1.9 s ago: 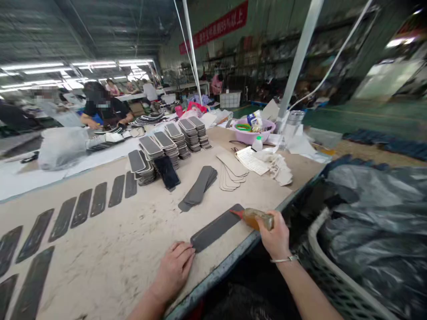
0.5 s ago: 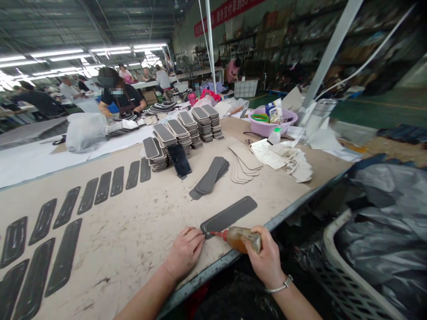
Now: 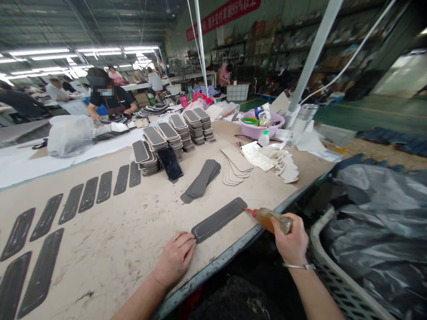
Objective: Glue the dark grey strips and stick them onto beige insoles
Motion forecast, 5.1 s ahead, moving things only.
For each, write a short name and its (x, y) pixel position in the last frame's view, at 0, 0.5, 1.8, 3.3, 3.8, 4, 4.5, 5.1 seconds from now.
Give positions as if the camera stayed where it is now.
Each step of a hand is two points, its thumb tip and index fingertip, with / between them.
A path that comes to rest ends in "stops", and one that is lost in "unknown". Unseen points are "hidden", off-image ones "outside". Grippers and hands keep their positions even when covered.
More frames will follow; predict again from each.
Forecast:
glue bottle with red nozzle: (272, 220) (237, 232) (273, 212) hidden hidden hidden (277, 241) (287, 250)
dark grey strip: (219, 220) (221, 219) (220, 218) outside outside (6, 281) (57, 256) (57, 256)
left hand: (192, 246)/(198, 242) (193, 245)/(198, 242) (194, 243)/(199, 242) (57, 293)/(61, 295) (59, 285)/(63, 286) (57, 288)/(65, 287) (95, 249)/(95, 250) (204, 192)/(202, 190)
right hand: (274, 219)/(283, 218) (240, 231)/(245, 228) (276, 208)/(284, 208) unknown

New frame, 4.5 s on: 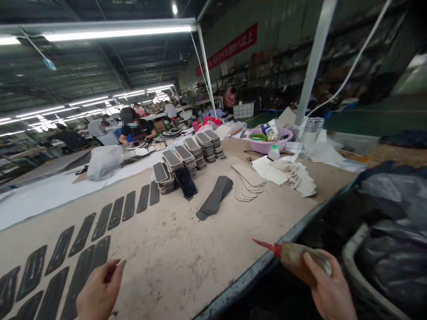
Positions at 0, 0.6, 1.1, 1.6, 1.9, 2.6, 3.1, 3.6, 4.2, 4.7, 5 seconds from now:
glue bottle with red nozzle: (302, 262) (315, 274) (315, 274) (312, 273) (310, 273) (300, 273) (243, 260) (253, 247) (276, 226) (239, 259) (244, 268)
dark grey strip: hidden (221, 191) (220, 192) (219, 192) (218, 194) (233, 238) stops
left hand: (125, 263)/(123, 264) (219, 209)/(217, 207) (217, 208)/(216, 207) (214, 208)/(216, 210) (215, 203)/(213, 204) (211, 265)/(215, 267) (212, 272)/(218, 269) stops
right hand: (307, 255)/(314, 252) (323, 268)/(328, 264) (325, 268)/(329, 265) (320, 267)/(325, 263) (319, 268)/(323, 263) (307, 268)/(313, 263) (248, 259)/(252, 254) (256, 246)/(260, 243) (278, 224)/(286, 222) (243, 258)/(246, 253) (249, 266)/(252, 260)

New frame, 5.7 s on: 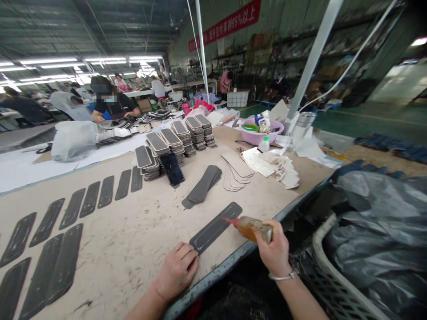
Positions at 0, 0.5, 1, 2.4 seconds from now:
glue bottle with red nozzle: (252, 229) (260, 219) (259, 217) (251, 238)
right hand: (255, 228)/(261, 225) (262, 217)/(268, 216) (261, 214)/(268, 214) (255, 234)/(261, 233)

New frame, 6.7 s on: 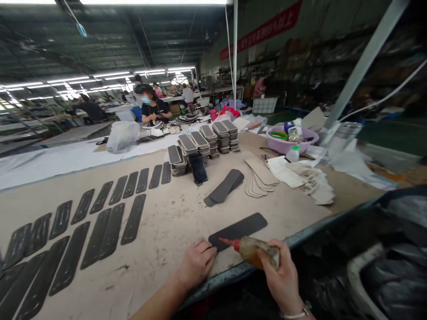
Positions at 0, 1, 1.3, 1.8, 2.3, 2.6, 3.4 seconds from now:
glue bottle with red nozzle: (257, 252) (289, 230) (273, 238) (245, 251) (279, 247) (293, 240) (280, 242)
right hand: (262, 251)/(268, 246) (291, 227)/(299, 228) (277, 235)/(285, 234) (249, 250)/(253, 246) (283, 246)/(290, 245) (295, 239)/(304, 239) (286, 238)/(292, 238)

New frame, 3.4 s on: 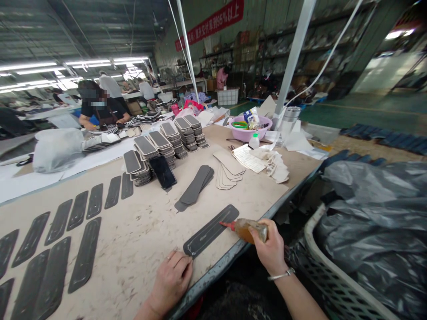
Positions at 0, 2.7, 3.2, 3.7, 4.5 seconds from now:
glue bottle with red nozzle: (250, 231) hidden hidden hidden (233, 251)
dark grey strip: (211, 230) (105, 240) stops
dark grey strip: hidden (194, 186) (194, 186) (197, 183) (209, 229)
left hand: (190, 262)/(193, 263) (108, 266)/(110, 269) (160, 224)/(161, 221) (193, 200)/(192, 203) (195, 264)/(198, 263)

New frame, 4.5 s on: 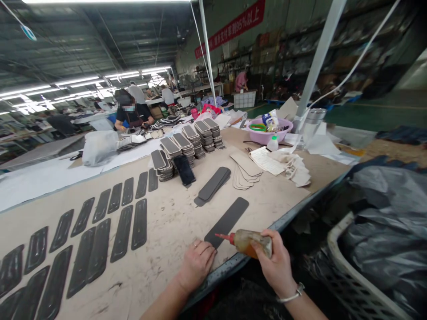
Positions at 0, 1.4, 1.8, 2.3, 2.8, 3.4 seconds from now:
glue bottle with red nozzle: (251, 244) (253, 232) (238, 244) (270, 230) (251, 237) (271, 222)
right hand: (256, 242)/(262, 238) (257, 230)/(263, 227) (242, 242)/(246, 239) (271, 228)/(277, 226) (257, 234)/(261, 231) (273, 219)/(280, 219)

